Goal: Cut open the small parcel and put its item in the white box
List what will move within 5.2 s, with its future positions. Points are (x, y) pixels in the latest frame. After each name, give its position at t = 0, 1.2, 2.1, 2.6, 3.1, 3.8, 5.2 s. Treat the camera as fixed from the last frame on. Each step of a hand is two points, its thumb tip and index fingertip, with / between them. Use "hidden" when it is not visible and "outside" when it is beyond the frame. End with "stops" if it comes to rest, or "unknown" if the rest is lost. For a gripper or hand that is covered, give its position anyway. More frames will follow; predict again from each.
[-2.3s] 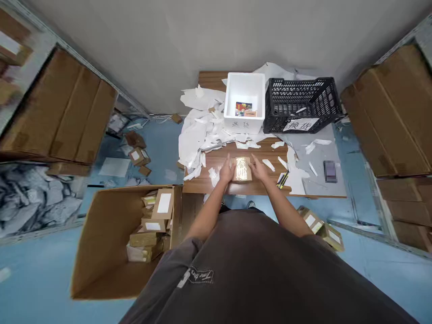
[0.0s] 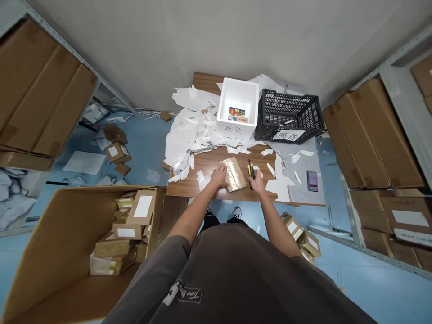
yellow and black utility knife: (251, 171) (227, 168) (244, 195) (254, 176) (253, 188) (256, 191) (250, 188)
left hand: (230, 187)/(228, 165) (225, 187)/(226, 164) (225, 187)/(227, 165) (234, 192)/(241, 182) (233, 193)/(238, 182) (233, 193)/(238, 176) (233, 195)/(240, 183)
right hand: (250, 177)/(252, 168) (226, 180)/(230, 164) (243, 198)/(245, 185) (244, 181)/(255, 173) (251, 186)/(249, 185) (252, 188)/(252, 194) (246, 191)/(249, 187)

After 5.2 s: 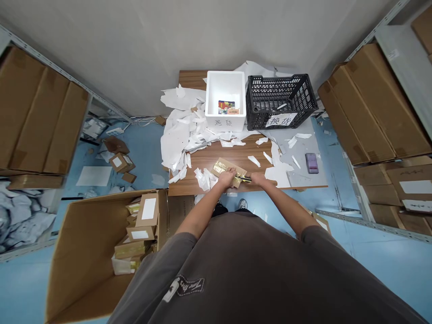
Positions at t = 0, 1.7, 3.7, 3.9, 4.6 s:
yellow and black utility knife: (246, 179) (259, 181) (245, 179) (241, 170) (239, 174)
left hand: (231, 188)/(236, 175) (234, 186)/(235, 175) (231, 174)/(226, 162) (225, 173)/(217, 163) (219, 176)/(224, 177)
right hand: (244, 182)/(247, 178) (258, 185)/(262, 184) (238, 178)/(243, 179) (233, 169)/(239, 170) (230, 176)/(237, 175)

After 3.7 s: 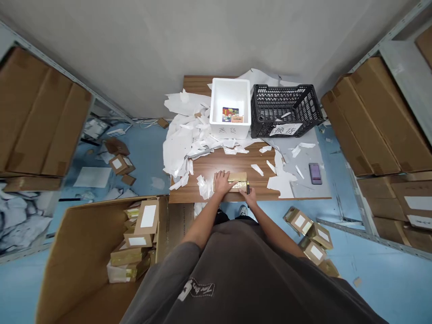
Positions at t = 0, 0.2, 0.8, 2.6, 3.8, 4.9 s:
small taped cardboard parcel: (234, 183) (229, 178) (228, 176) (221, 181) (222, 181) (225, 180)
yellow and black utility knife: (248, 188) (244, 179) (242, 183) hidden (244, 192) (239, 185)
left hand: (234, 182)/(229, 170) (228, 182)/(221, 171) (222, 185)/(227, 185) (228, 196)/(230, 179) (229, 184)/(229, 172) (224, 184)/(219, 172)
right hand: (241, 187)/(246, 188) (236, 178)/(242, 179) (233, 184)/(239, 183) unknown

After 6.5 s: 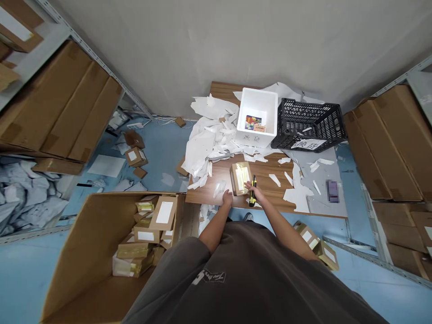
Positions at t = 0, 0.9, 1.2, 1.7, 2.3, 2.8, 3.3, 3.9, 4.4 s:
yellow and black utility knife: (253, 191) (242, 169) (240, 170) (239, 176) (260, 207) (259, 180) (257, 190) (257, 192) (259, 197)
right hand: (249, 190)/(245, 182) (240, 170)/(242, 170) (239, 173)/(241, 171) (235, 182)/(238, 177) (248, 192)/(251, 194) (251, 185)/(258, 182) (257, 187)/(256, 190) (256, 191)/(256, 194) (259, 196)/(259, 200)

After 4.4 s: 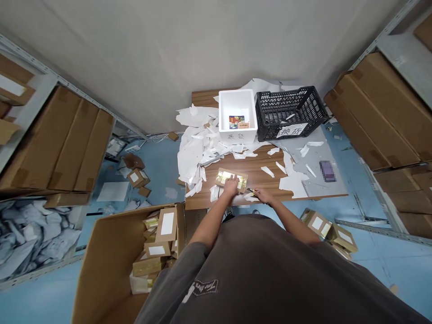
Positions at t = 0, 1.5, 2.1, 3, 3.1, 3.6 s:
yellow and black utility knife: (254, 191) (250, 184) (244, 181) (247, 179) (248, 184) (246, 183)
left hand: (239, 192)/(240, 179) (232, 184)/(226, 173) (226, 189)/(233, 185) (237, 194)/(235, 182) stops
right hand: (253, 190)/(254, 194) (242, 184)/(248, 181) (238, 184)/(244, 181) (243, 180)/(246, 183) (245, 186)/(248, 190) (249, 188)/(250, 188)

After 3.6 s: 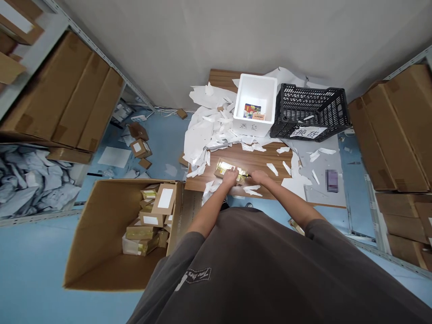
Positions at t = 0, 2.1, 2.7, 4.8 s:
yellow and black utility knife: (249, 176) (254, 184) (250, 181) (284, 183)
left hand: (236, 185)/(239, 171) (234, 185)/(238, 172) (238, 175)/(238, 164) (231, 173)/(228, 166)
right hand: (251, 181)/(251, 180) (254, 184)/(255, 183) (253, 182)/(249, 185) (238, 175)/(244, 171)

